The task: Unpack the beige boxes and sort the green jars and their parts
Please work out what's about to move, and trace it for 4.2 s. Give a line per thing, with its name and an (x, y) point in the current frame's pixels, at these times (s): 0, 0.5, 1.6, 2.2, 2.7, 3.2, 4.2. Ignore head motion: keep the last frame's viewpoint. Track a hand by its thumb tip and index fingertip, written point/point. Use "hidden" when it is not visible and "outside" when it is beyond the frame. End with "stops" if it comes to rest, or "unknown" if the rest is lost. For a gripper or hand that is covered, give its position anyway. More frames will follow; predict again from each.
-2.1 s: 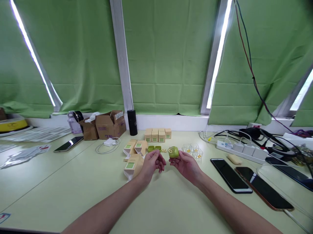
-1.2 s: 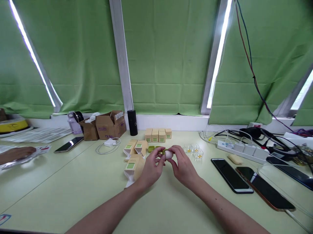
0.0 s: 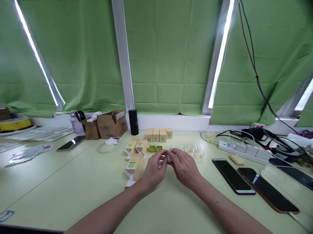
green square jar lid: (165, 156) hidden (166, 152) (164, 150) stops
pale pink jar insert: (170, 157) (169, 157) (182, 147) (181, 149) (184, 146) (182, 149) (178, 153)
left hand: (168, 159)/(169, 152) (166, 158)/(170, 153) (166, 155)/(164, 148) (164, 153)/(162, 146) stops
right hand: (172, 160)/(167, 154) (172, 160)/(165, 153) (186, 145)/(179, 147) (179, 152)/(179, 144) (187, 151)/(185, 143) (185, 159)/(178, 155) (186, 157)/(178, 152)

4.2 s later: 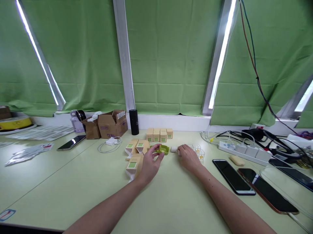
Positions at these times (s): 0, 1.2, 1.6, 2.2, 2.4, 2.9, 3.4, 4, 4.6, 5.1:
green square jar lid: (164, 150) (167, 150) (170, 154) (172, 155) (173, 154) (174, 155) (173, 155) (172, 157) (172, 158) (174, 156)
left hand: (165, 152)/(162, 145) (167, 153)/(163, 148) (167, 151)/(172, 156) (167, 152)/(174, 164) (168, 153)/(174, 164) (168, 156)/(168, 151) (168, 156)/(168, 154) (167, 157)/(167, 158) (167, 159)/(167, 161) (171, 161)/(169, 155)
right hand: (187, 157)/(179, 153) (175, 162)/(171, 150) (173, 161)/(172, 149) (172, 161)/(173, 150) (173, 160)/(174, 150) (174, 161)/(173, 151) (174, 161)/(174, 150) (173, 163)/(172, 152) (173, 164)/(171, 154) (174, 160)/(171, 151)

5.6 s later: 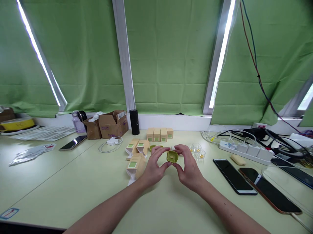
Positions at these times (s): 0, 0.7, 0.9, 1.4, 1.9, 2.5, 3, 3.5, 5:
green square jar lid: (172, 157) (171, 158) (172, 159) (172, 160) (172, 159) (172, 158) (169, 155) (159, 146) (160, 148)
left hand: (170, 162)/(171, 150) (170, 163)/(171, 153) (170, 165)/(172, 155) (169, 164)/(173, 156) (169, 163)/(173, 154) (167, 161)/(172, 152) (165, 159)/(168, 150) (158, 150)/(155, 141) (158, 148)/(159, 151)
right hand: (177, 163)/(174, 149) (178, 159)/(172, 156) (178, 159)/(172, 160) (178, 158)/(174, 162) (178, 159)/(175, 163) (178, 158)/(175, 163) (176, 159)/(174, 164) (178, 153)/(176, 156) (167, 173)/(167, 173)

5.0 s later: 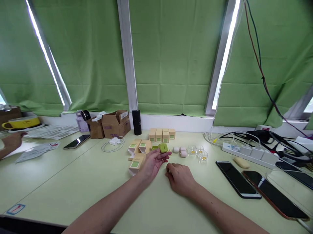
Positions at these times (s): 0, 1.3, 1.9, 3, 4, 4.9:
beige box with green label: (172, 134) (172, 134) (172, 134) (172, 134) (180, 132) (173, 165)
right hand: (169, 174)/(169, 174) (171, 175)/(170, 174) (171, 175)/(169, 174) (171, 176)/(169, 174) (171, 176)/(169, 173) (185, 167)/(184, 166)

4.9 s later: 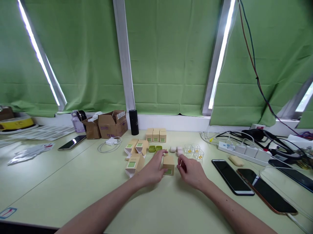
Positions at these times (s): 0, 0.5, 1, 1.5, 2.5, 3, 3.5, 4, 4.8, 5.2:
beige box with green label: (169, 165) (168, 165) (170, 165) (170, 165) (170, 159) (171, 160) (171, 159) (171, 157) (168, 158) (167, 158)
left hand: (166, 169)/(168, 155) (161, 172)/(165, 153) (160, 170)/(164, 151) (167, 174)/(168, 156) (167, 165)/(167, 162) (168, 166)/(169, 160) (166, 168)/(167, 156) (163, 168)/(170, 157) (163, 166)/(166, 150) (164, 164)/(165, 149)
right hand: (180, 167)/(180, 166) (178, 170)/(179, 168) (180, 165)/(180, 165) (182, 164)/(179, 161) (174, 169)/(175, 156) (175, 167)/(177, 156) (181, 160)/(181, 151) (172, 172)/(163, 171) (182, 158)/(178, 152) (179, 160)/(175, 156)

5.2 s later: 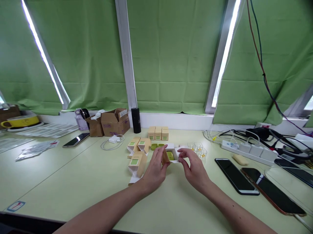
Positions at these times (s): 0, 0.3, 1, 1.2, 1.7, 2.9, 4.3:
beige box with green label: (170, 155) (170, 155) (172, 159) (171, 158) (169, 156) (165, 147) (175, 150)
clear jar with green lid: (170, 155) (171, 155) (174, 158) (174, 158) (177, 154) (178, 167) (178, 168)
left hand: (167, 162)/(168, 146) (166, 163)/(168, 146) (167, 165)/(173, 150) (166, 164)/(173, 149) (164, 161)/(170, 146) (159, 146)/(162, 144) (171, 161)/(170, 145)
right hand: (182, 158)/(179, 153) (179, 162)/(176, 157) (176, 159)/(176, 161) (178, 157)/(179, 161) (184, 150)/(184, 154) (179, 160)/(179, 163) (180, 153)/(177, 151)

